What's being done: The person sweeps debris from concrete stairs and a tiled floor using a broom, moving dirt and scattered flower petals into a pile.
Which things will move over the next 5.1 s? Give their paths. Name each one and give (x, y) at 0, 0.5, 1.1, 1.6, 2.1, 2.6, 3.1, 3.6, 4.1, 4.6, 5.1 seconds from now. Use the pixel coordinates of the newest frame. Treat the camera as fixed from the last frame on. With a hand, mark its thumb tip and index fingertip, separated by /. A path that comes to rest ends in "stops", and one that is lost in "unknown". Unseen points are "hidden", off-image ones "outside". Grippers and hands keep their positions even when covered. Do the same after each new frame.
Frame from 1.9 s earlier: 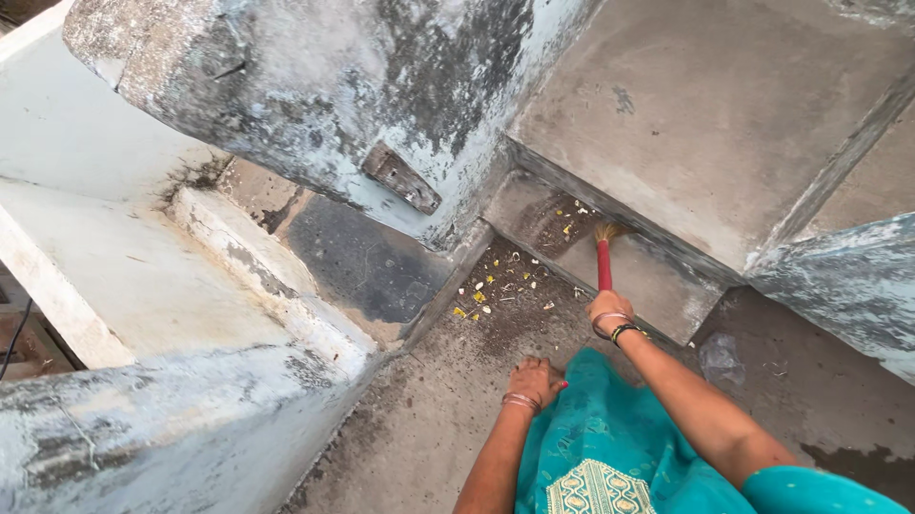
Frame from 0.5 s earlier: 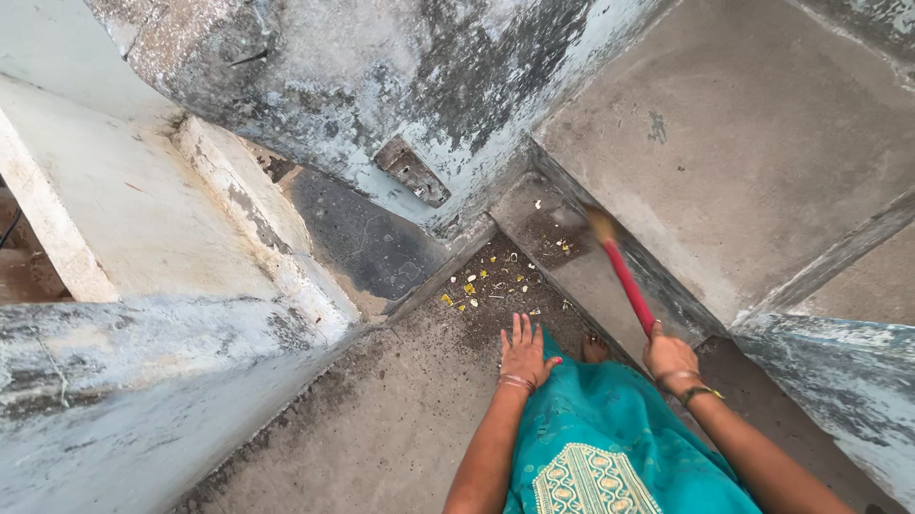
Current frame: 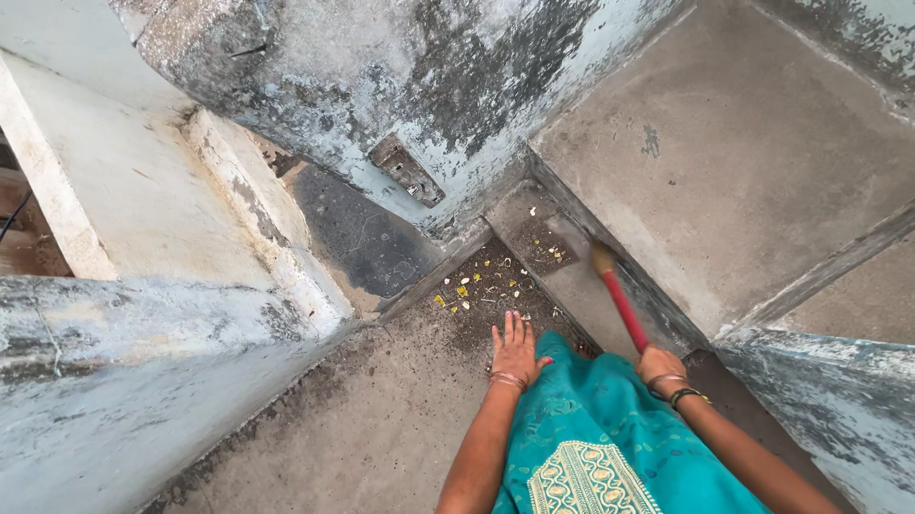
grass broom with red handle: (622, 303) (588, 280) (550, 246) (527, 256) (503, 272) (480, 262) (533, 251) (539, 292) (551, 326) (583, 321) (611, 328)
left hand: (552, 358)/(526, 319) (551, 354)/(524, 317) (535, 331)/(502, 305) (503, 335)/(475, 306) (492, 334)/(466, 305) (456, 342)/(430, 316) (466, 344)/(443, 316) (506, 364)/(482, 331) (535, 397)/(505, 364) (555, 403)/(523, 369) (534, 407)/(501, 376)
right hand: (636, 353)/(644, 351) (610, 326)/(614, 316) (588, 292)/(593, 276) (579, 280)/(578, 275) (553, 296)/(545, 281) (499, 297)/(504, 295) (556, 297)/(568, 294) (590, 341)/(584, 322) (609, 359)/(597, 334) (616, 358)/(614, 345) (641, 370)/(642, 354)

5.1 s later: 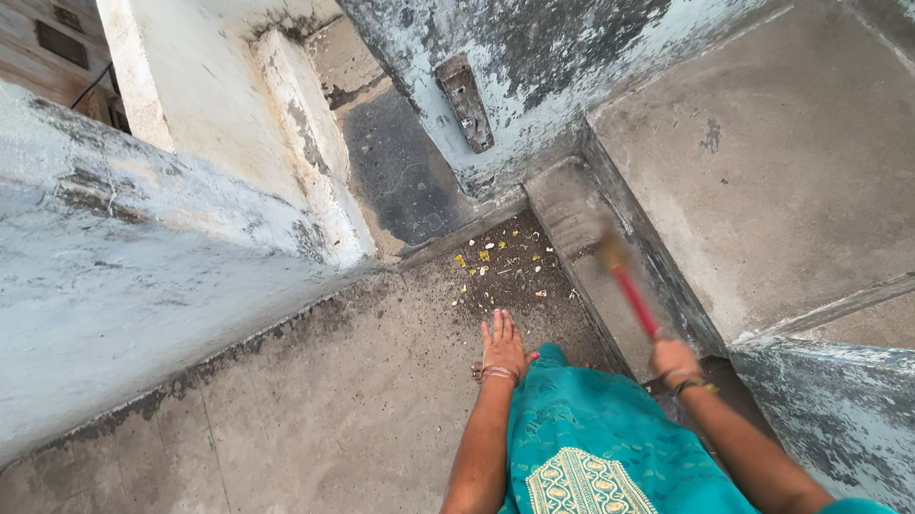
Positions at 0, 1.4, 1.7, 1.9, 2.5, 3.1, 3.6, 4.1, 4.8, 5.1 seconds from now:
grass broom with red handle: (632, 296) (539, 256) (583, 199) (515, 232) (596, 271) (627, 357) (726, 428) (592, 242) (597, 196) (523, 242)
left hand: (539, 353)/(513, 319) (486, 347)/(462, 320) (478, 345)/(454, 318) (482, 343)/(459, 315) (516, 333)/(494, 303) (559, 347)/(537, 310) (560, 370)/(535, 334) (562, 372)/(539, 335) (499, 301)/(482, 277) (486, 302)/(472, 279)
right hand: (654, 339)/(658, 327) (586, 286)/(584, 272) (593, 242)/(602, 230) (549, 263)/(553, 265) (621, 321)/(624, 299) (665, 411)/(666, 381) (729, 427)/(728, 434) (586, 280)/(589, 279) (608, 236)/(614, 231) (564, 278)/(566, 274)

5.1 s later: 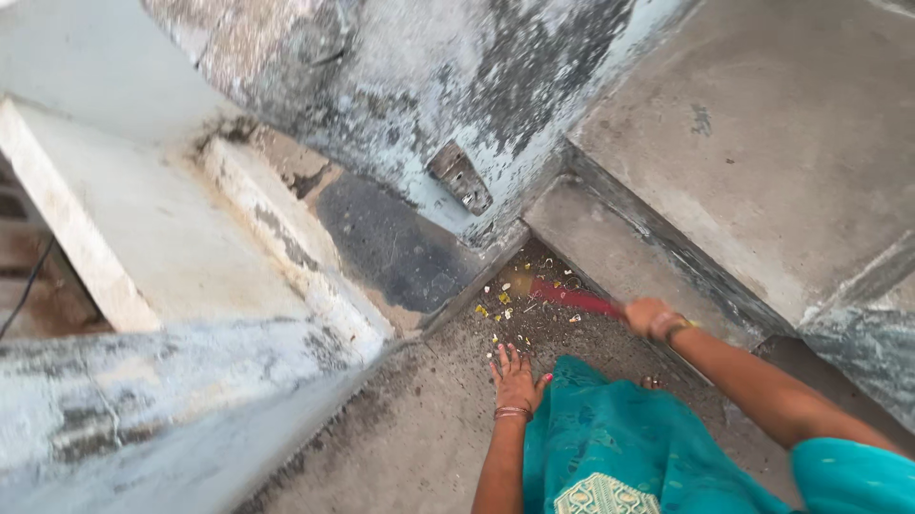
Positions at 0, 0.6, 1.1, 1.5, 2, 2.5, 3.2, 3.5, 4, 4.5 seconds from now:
grass broom with red handle: (565, 296) (876, 321) (701, 326) outside (712, 228) (902, 64) (811, 127) (695, 207) (621, 231) (674, 262)
left hand: (552, 376)/(524, 352) (577, 347)/(555, 316) (590, 347)/(566, 315) (574, 343)/(547, 316) (610, 331)/(576, 311) (598, 350)/(562, 339) (598, 350)/(559, 340) (603, 362)/(563, 351) (603, 377)/(561, 367) (605, 389)/(564, 376)
right hand: (624, 325)/(622, 317) (838, 394)/(850, 398) (780, 436)/(770, 391) (878, 265)/(911, 260) (834, 311)/(794, 272) (879, 124)/(892, 127) (865, 197)/(876, 175) (752, 265)/(762, 262) (653, 255)/(668, 264) (713, 310)/(708, 285)

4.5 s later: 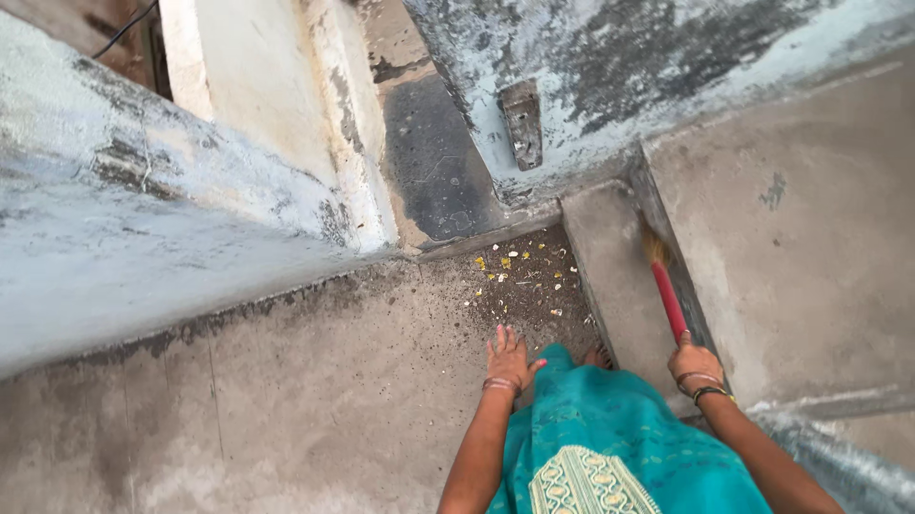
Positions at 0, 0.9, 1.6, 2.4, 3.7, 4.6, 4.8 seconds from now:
grass broom with red handle: (666, 290) (617, 451) outside outside outside outside outside
left hand: (546, 362)/(519, 336) (499, 429)/(492, 390) outside/(552, 512) outside outside outside outside
right hand: (674, 345)/(684, 325) outside/(634, 503) outside outside outside outside outside

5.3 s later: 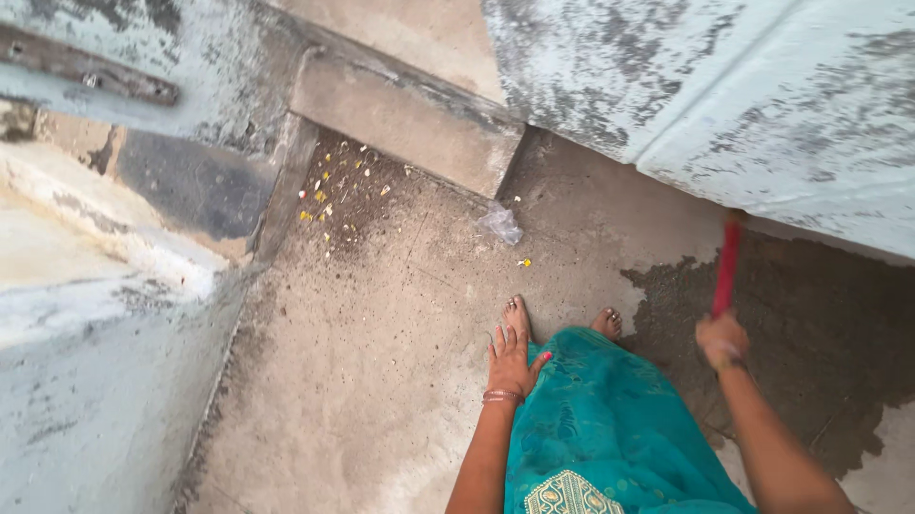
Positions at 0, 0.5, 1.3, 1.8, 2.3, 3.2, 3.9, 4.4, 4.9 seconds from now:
grass broom with red handle: (728, 266) (599, 227) (565, 196) (546, 238) (564, 214) (604, 258) (691, 275) (579, 265) (636, 229)
crumpled clear plastic bag: (500, 224) (500, 224) (500, 224) (476, 224) (457, 279) stops
left hand: (551, 355)/(521, 324) (544, 346)/(517, 323) (526, 341)/(503, 322) (525, 342)/(501, 323) (525, 345)/(500, 327) (532, 351)/(507, 331) (541, 349)/(517, 328) (541, 354)/(517, 333) (535, 358)/(511, 337)
right hand: (700, 309)/(719, 305) (618, 291)/(629, 268) (610, 240)/(611, 221) (611, 275)/(602, 250) (608, 257)/(604, 235) (647, 331)/(655, 305) (685, 327)/(703, 322) (625, 336)/(621, 305) (611, 276)/(622, 282)

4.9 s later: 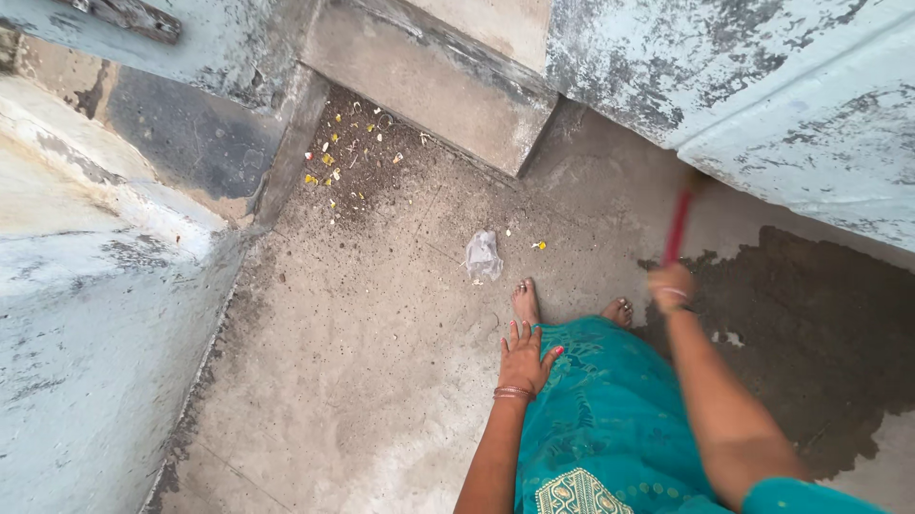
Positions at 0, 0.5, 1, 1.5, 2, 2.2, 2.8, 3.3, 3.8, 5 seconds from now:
grass broom with red handle: (679, 221) (644, 189) (683, 273) (543, 287) (630, 310) (506, 305) (594, 321) (622, 332) (436, 282) (609, 342)
crumpled clear plastic bag: (483, 256) (483, 256) (483, 256) (483, 256) (483, 256) (466, 258) (395, 241) stops
left hand: (561, 349)/(535, 325) (548, 357)/(522, 335) (532, 358)/(508, 335) (523, 355)/(504, 323) (506, 355)/(489, 323) (511, 364)/(495, 330) (474, 417)/(465, 381) (428, 416)/(422, 380) (407, 383)/(402, 349) (424, 403)/(419, 369)
right hand: (647, 268)/(656, 276) (653, 244)/(668, 226) (701, 351)/(719, 327) (582, 355)/(588, 326) (609, 369)/(612, 373) (531, 371)/(541, 346) (572, 374)/(573, 378) (596, 387)/(621, 387) (455, 343)/(463, 324) (570, 389)/(574, 391)

